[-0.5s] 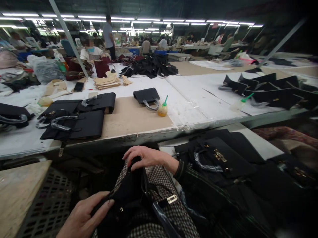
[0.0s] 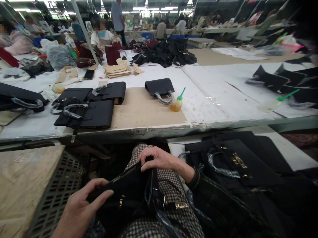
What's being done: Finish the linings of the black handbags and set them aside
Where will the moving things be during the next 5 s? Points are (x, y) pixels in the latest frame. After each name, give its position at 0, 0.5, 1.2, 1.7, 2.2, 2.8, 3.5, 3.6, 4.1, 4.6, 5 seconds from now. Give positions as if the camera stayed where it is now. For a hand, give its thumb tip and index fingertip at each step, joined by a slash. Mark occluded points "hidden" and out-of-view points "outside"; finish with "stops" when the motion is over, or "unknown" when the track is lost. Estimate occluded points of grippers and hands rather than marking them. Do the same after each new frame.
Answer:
black handbag with gold hardware: (130, 200) (131, 198) (135, 196) (137, 195) (136, 195) (139, 195) (141, 195) (140, 196) stops
left hand: (110, 192)/(107, 185) (114, 189)/(112, 180) (118, 179)/(114, 184) (124, 180)/(124, 177) (125, 176)/(126, 177) (141, 166)/(138, 172) (142, 169)/(140, 174) (143, 169)/(141, 175) (130, 175)/(125, 184) (128, 175)/(128, 174) (127, 174)/(126, 176)
right hand: (142, 171)/(144, 168) (144, 164)/(148, 165) (145, 163)/(149, 164) (148, 165)/(153, 166) (147, 164)/(152, 166) (146, 164)/(151, 166) (148, 164)/(152, 165) (149, 165)/(151, 162) (150, 165)/(145, 164) stops

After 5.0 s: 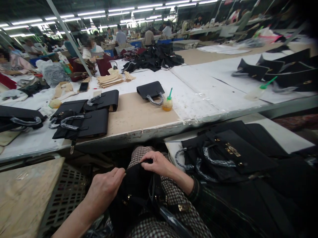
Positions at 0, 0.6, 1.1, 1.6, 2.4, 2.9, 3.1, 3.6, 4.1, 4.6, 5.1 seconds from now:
black handbag with gold hardware: (136, 196) (136, 196) (136, 196) (137, 193) (135, 194) (132, 193) (139, 188) (143, 195) (147, 193) stops
left hand: (123, 176)/(124, 178) (125, 172)/(124, 177) (122, 180)/(128, 177) (125, 177)/(125, 181) (139, 170)/(137, 167) (139, 170)/(141, 166) (135, 170)/(139, 169) (124, 181)/(139, 168) (136, 173)/(140, 172) (137, 172)/(138, 175) (139, 172)/(138, 174)
right hand: (144, 165)/(139, 164) (144, 164)/(140, 164) (145, 164)/(140, 164) (143, 164)/(140, 164) (140, 164)/(140, 164) (147, 203)/(147, 168) (160, 189)/(161, 162) (173, 186)/(163, 177) (165, 185)/(160, 176) (165, 180)/(161, 179) (164, 178)/(163, 179)

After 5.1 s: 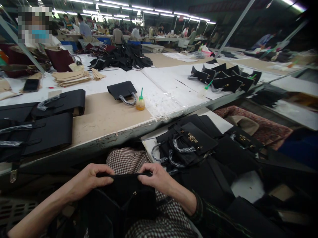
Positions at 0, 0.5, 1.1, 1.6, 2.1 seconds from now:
black handbag with gold hardware: (123, 202) (121, 205) (123, 206) (129, 201) (132, 204)
left hand: (114, 180)/(114, 182) (115, 179)/(115, 178) (114, 180)/(112, 178) (107, 177)/(108, 181) (108, 175)/(111, 183)
right hand: (141, 178)/(140, 179) (116, 181)/(124, 181) (120, 190)/(118, 183) (118, 180)/(120, 179) (117, 172)/(121, 177)

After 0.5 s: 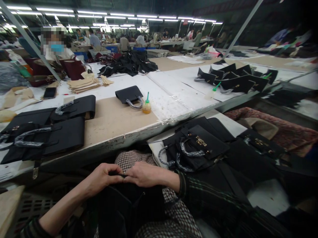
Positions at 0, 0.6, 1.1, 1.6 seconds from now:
black handbag with gold hardware: (130, 205) (132, 206) (138, 202) (141, 205)
left hand: (124, 179)/(124, 179) (123, 180)/(121, 178) (117, 177)/(118, 181) (118, 175)/(120, 183)
right hand: (125, 181)/(132, 182) (129, 190)/(127, 184) (127, 181)/(129, 180) (126, 173)/(130, 178)

